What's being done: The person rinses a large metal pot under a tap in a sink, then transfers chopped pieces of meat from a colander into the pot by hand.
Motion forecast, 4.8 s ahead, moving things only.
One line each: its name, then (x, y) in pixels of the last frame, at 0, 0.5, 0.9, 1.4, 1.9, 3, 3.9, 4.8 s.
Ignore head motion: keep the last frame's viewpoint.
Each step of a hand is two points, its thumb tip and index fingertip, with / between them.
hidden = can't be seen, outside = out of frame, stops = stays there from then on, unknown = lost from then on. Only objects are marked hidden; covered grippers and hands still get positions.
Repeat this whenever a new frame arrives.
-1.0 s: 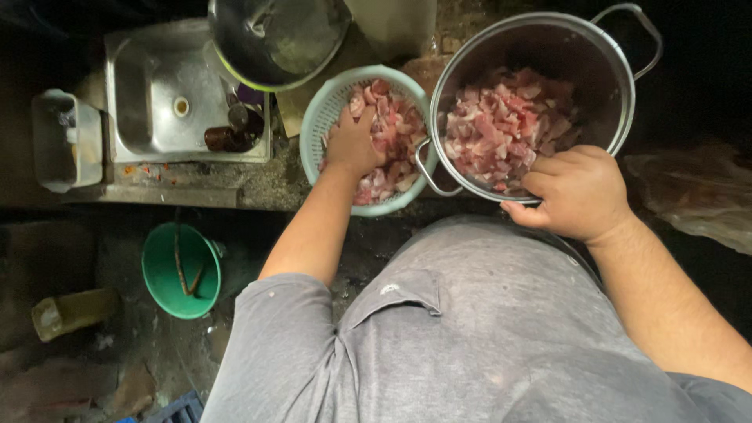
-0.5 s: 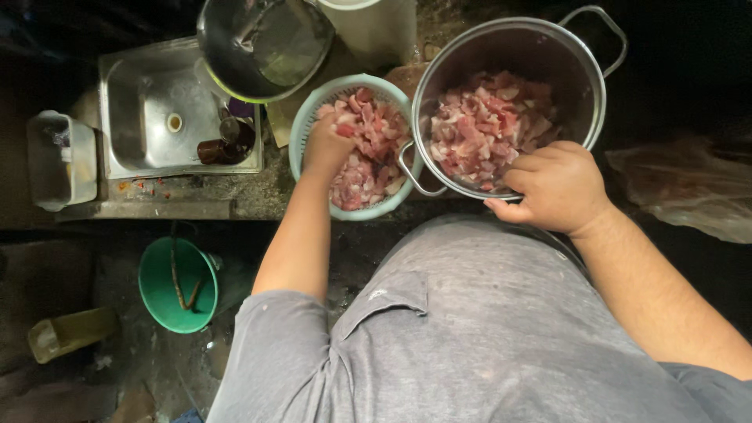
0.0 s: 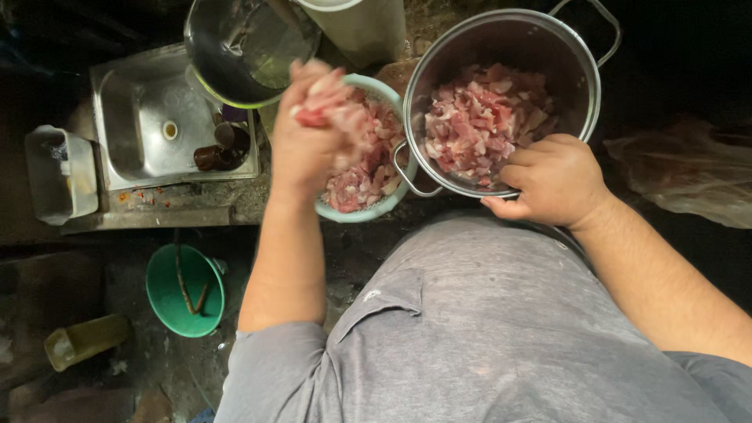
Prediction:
large metal pot: (502, 102) (522, 102) (523, 107) (514, 101) (498, 105) (560, 136) stops
pale green plastic colander: (355, 149) (355, 149) (355, 149) (355, 149) (346, 154) (504, 27) (526, 15) (531, 5)
handful of chopped meat: (328, 103) (479, 116) (499, 114) hidden hidden hidden hidden hidden
pile of chopped meat: (362, 159) (362, 159) (362, 159) (362, 159) (349, 156) (509, 27) (535, 23) (536, 33)
left hand: (342, 125)/(326, 77) (453, 116)/(470, 90) (499, 167)/(507, 156) (335, 108)/(322, 90) (301, 184)/(293, 166) (396, 13)/outside (499, 88)/(503, 51) (515, 78)/outside
right hand: (487, 200)/(517, 183) (489, 201)/(521, 187) (487, 205)/(513, 187) (490, 200)/(520, 184) (486, 200)/(515, 186) (596, 30)/outside (620, 26)/(625, 24) (629, 26)/(632, 28)

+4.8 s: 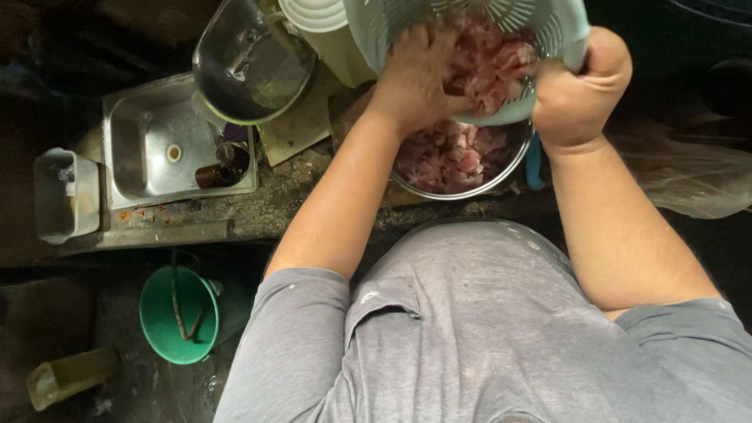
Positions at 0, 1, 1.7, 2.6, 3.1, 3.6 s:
large metal pot: (458, 153) (458, 153) (458, 153) (449, 142) (437, 40) hidden
pale green plastic colander: (468, 41) (442, 54) (472, 48) (549, 56) (592, 59) (576, 62)
pile of chopped meat: (479, 65) (460, 89) (465, 160) (445, 150) (439, 56) hidden
left hand: (466, 104)/(455, 19) (499, 126)/(513, 92) (472, 114)/(472, 88) (355, 149)/(368, 152) (375, 41)/(400, 57) outside
right hand: (555, 59)/(555, 61) (542, 82)/(541, 96) (561, 74)/(571, 109) (643, 116)/(666, 114) (678, 124)/(693, 115) (659, 131)/(666, 117)

